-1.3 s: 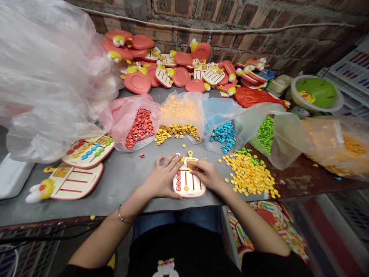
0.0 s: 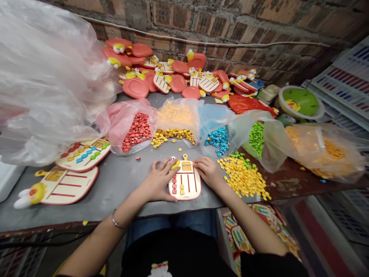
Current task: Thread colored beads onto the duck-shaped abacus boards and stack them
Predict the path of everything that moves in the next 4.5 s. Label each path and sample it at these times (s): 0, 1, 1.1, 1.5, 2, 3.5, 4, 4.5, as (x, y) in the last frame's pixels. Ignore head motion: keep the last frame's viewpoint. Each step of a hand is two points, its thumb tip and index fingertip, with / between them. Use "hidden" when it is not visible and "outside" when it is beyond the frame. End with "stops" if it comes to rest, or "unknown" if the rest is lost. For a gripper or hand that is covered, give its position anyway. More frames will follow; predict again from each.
right hand: (194, 167)/(191, 168) (175, 144)/(172, 145) (171, 140)/(169, 143) (192, 160)/(191, 159) (192, 172)/(193, 174) (210, 152)/(206, 150) (193, 165)/(190, 167) (195, 173)/(192, 176)

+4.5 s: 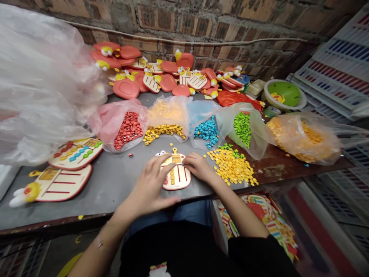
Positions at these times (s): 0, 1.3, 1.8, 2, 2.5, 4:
right hand: (185, 165)/(183, 167) (184, 154)/(183, 156) (184, 162)/(180, 159) (180, 170)/(178, 167) (208, 145)/(205, 147) (183, 166)/(182, 163)

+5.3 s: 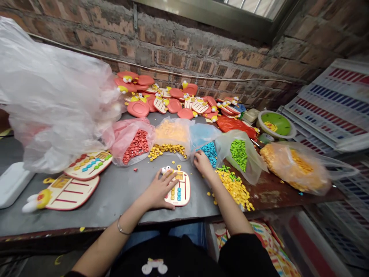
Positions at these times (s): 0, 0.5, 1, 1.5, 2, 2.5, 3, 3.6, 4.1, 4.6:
right hand: (195, 159)/(191, 159) (187, 174)/(184, 172) (187, 176)/(183, 177) (186, 180)/(181, 178) (200, 180)/(197, 178) (216, 168)/(214, 168) (185, 178)/(183, 180) (219, 168)/(216, 168) (189, 172)/(187, 172) (191, 180)/(191, 181)

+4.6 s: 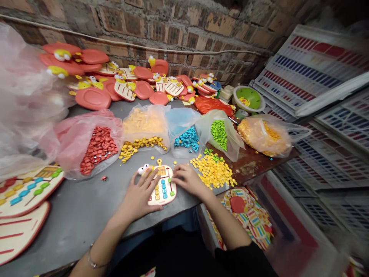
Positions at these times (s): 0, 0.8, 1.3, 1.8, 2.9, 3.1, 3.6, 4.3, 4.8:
right hand: (175, 174)/(175, 176) (167, 172)/(165, 174) (207, 152)/(205, 153) (168, 172)/(165, 174) (177, 166)/(173, 166) (175, 162)/(172, 163) (179, 166)/(177, 168) (165, 170)/(169, 170) (167, 174)/(166, 167)

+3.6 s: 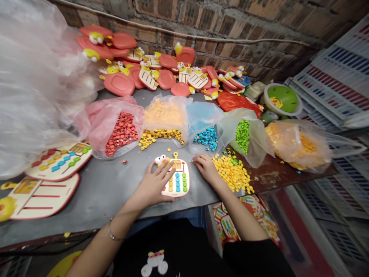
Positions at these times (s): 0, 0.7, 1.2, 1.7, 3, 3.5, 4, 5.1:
duck-shaped abacus board: (119, 84) (119, 84) (119, 84) (119, 84) (119, 84) (119, 84) (116, 83) (172, 186)
left hand: (175, 200)/(176, 170) (175, 200)/(175, 169) (174, 198)/(175, 170) (172, 199)/(175, 169) (172, 185)/(174, 170) (173, 181)/(171, 168) (162, 161)/(163, 162) (166, 178)/(165, 165)
right hand: (195, 162)/(192, 164) (181, 164)/(184, 165) (182, 168)/(181, 161) (181, 166)/(183, 162) unknown

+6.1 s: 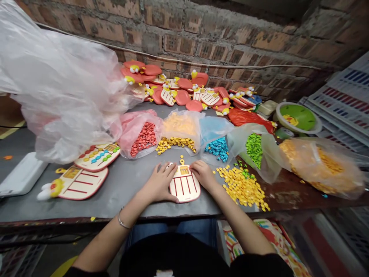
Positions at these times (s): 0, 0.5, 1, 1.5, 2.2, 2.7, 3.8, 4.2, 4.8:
red bead: hidden hidden hidden hidden (191, 166) (191, 168) (189, 166) (178, 177) (174, 184)
right hand: (190, 168)/(189, 172) (176, 179)/(176, 176) (151, 149)/(148, 149) (156, 144)/(154, 145) (194, 167)/(192, 167) (193, 171)/(189, 172) (190, 170)/(186, 163) (177, 177)/(176, 173) (151, 148)/(149, 147)

